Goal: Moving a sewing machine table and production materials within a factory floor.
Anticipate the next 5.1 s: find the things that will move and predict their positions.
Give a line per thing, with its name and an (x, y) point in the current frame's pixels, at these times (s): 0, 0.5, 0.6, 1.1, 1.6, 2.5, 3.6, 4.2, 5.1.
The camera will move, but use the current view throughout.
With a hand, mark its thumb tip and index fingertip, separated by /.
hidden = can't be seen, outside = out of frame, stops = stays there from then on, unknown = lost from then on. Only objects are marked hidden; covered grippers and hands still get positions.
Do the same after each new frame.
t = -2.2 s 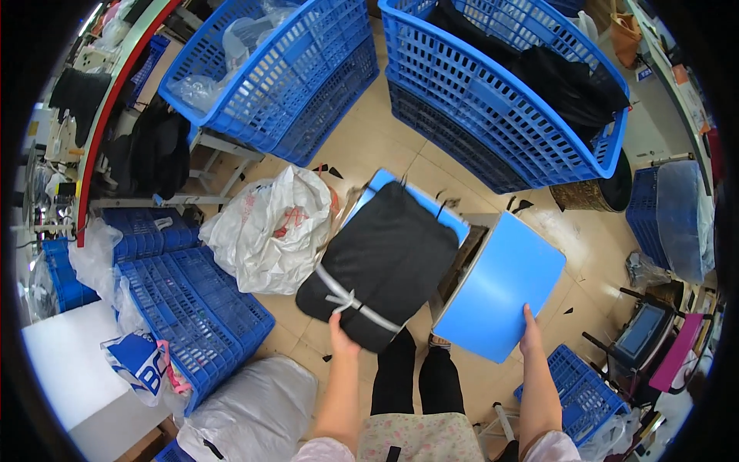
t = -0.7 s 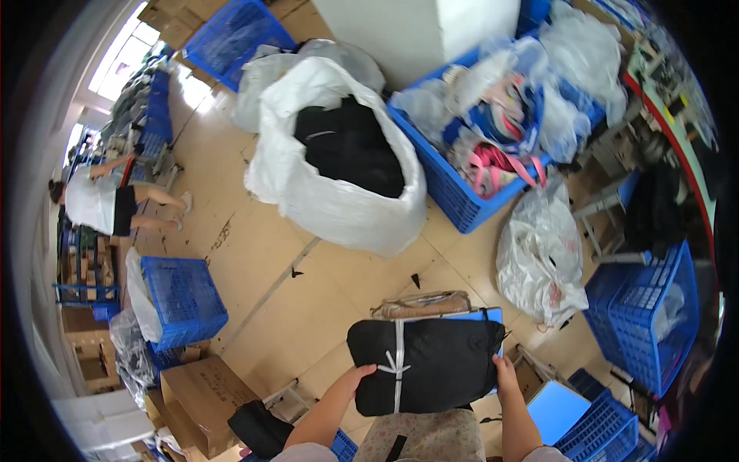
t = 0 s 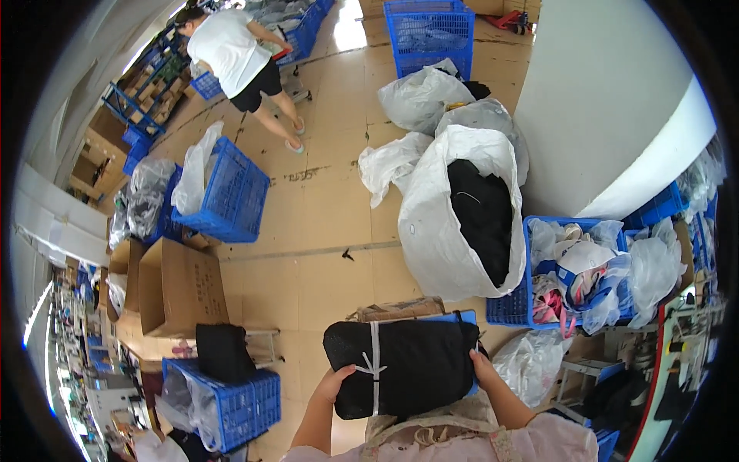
blue stool with tied black fabric bundle: (402, 366) (465, 376) (458, 378) (405, 333) (508, 183) (463, 97) (348, 6) outside (240, 32)
left hand: (353, 368)/(357, 360) (424, 400)/(421, 390) (420, 403)/(418, 394) (314, 384)/(335, 364) (431, 144)/(438, 151) (375, 40)/(398, 50) (315, 10)/(326, 15) (289, 0)/(295, 5) (224, 39)/(228, 41)
right hand: (471, 351)/(462, 350) (516, 328)/(510, 331) (512, 328)/(506, 332) (509, 281)/(489, 265) (624, 208)/(605, 200) (612, 167)/(606, 172) outside outside (258, 17)/(262, 20)

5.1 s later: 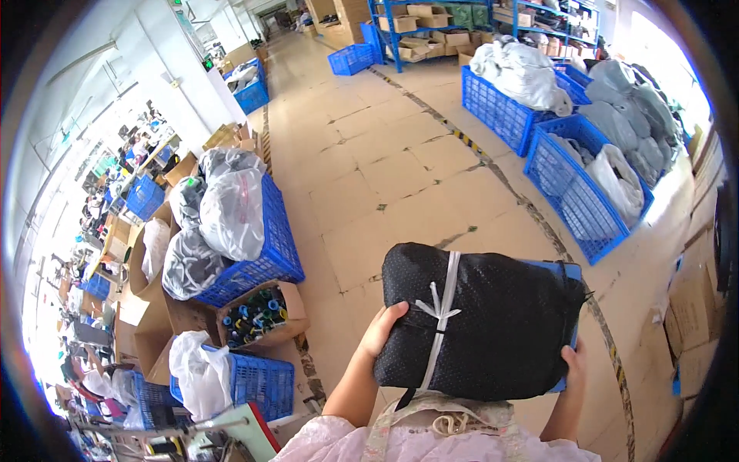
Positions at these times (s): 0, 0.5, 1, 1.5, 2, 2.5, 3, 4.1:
blue stool with tied black fabric bundle: (479, 323) (376, 145) (332, 94) (293, 83) (283, 73) (258, 75) (230, 90) (175, 138)
left hand: (401, 307)/(418, 309) (320, 143)/(334, 149) (298, 93)/(305, 97) (269, 84)/(275, 86) (264, 74)/(269, 76) (243, 78)/(247, 79) (221, 93)/(223, 93) (168, 140)/(170, 141)
right hand: (567, 351)/(568, 330) (423, 116)/(432, 125) (355, 72)/(364, 78) (309, 65)/(315, 70) (293, 58)/(298, 61) (265, 61)/(268, 64) (236, 76)/(237, 80) (179, 128)/(180, 132)

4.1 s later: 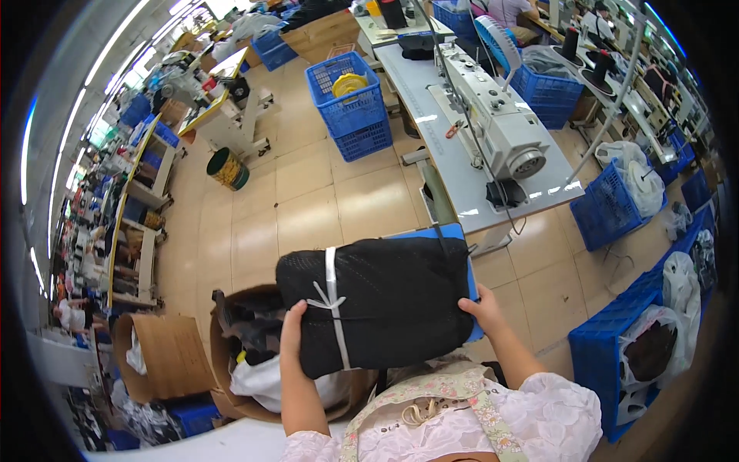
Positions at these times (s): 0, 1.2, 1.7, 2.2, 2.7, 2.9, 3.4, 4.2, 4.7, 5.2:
blue stool with tied black fabric bundle: (375, 303) (357, 196) (352, 181) stops
gray power cable: hidden hidden hidden (424, 63) (610, 111) (645, 65) (654, 92) (633, 69) (634, 82) (639, 85)
left hand: (303, 303)/(318, 303) (349, 159)/(346, 165) (346, 166)/(348, 163) (417, 91)/(419, 70) (579, 27)/(584, 26) (624, 3)/(623, 12) unknown
right hand: (459, 305)/(459, 288) (356, 211)/(358, 216) (386, 211)/(386, 216) (441, 118)/(457, 99) (609, 114)/(615, 114) (649, 98)/(651, 107) unknown

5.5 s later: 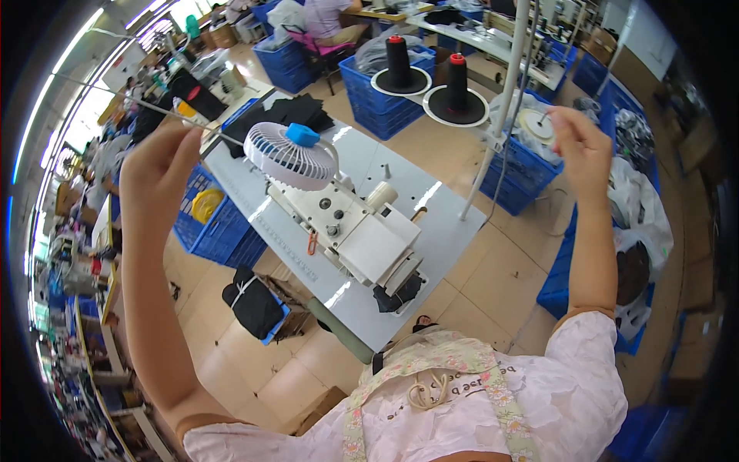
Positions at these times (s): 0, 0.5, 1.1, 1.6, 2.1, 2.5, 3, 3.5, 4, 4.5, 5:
left hand: (196, 137)/(197, 133) (184, 204)/(192, 204) (270, 305)/(271, 296) (290, 324)/(290, 316) (296, 326)/(298, 321) (291, 333)/(294, 329) (299, 333)/(300, 328) (298, 336)/(298, 332) (299, 346)/(297, 343) stops
right hand: (556, 117)/(551, 113) (495, 146)/(497, 143) (460, 206)/(468, 201) (398, 261)/(404, 253) (381, 230)/(398, 212) (379, 232)/(400, 210) (385, 228)/(402, 208) (386, 222)/(403, 204) (436, 139)/(430, 132) (305, 127)/(318, 128) (307, 126)/(316, 128)

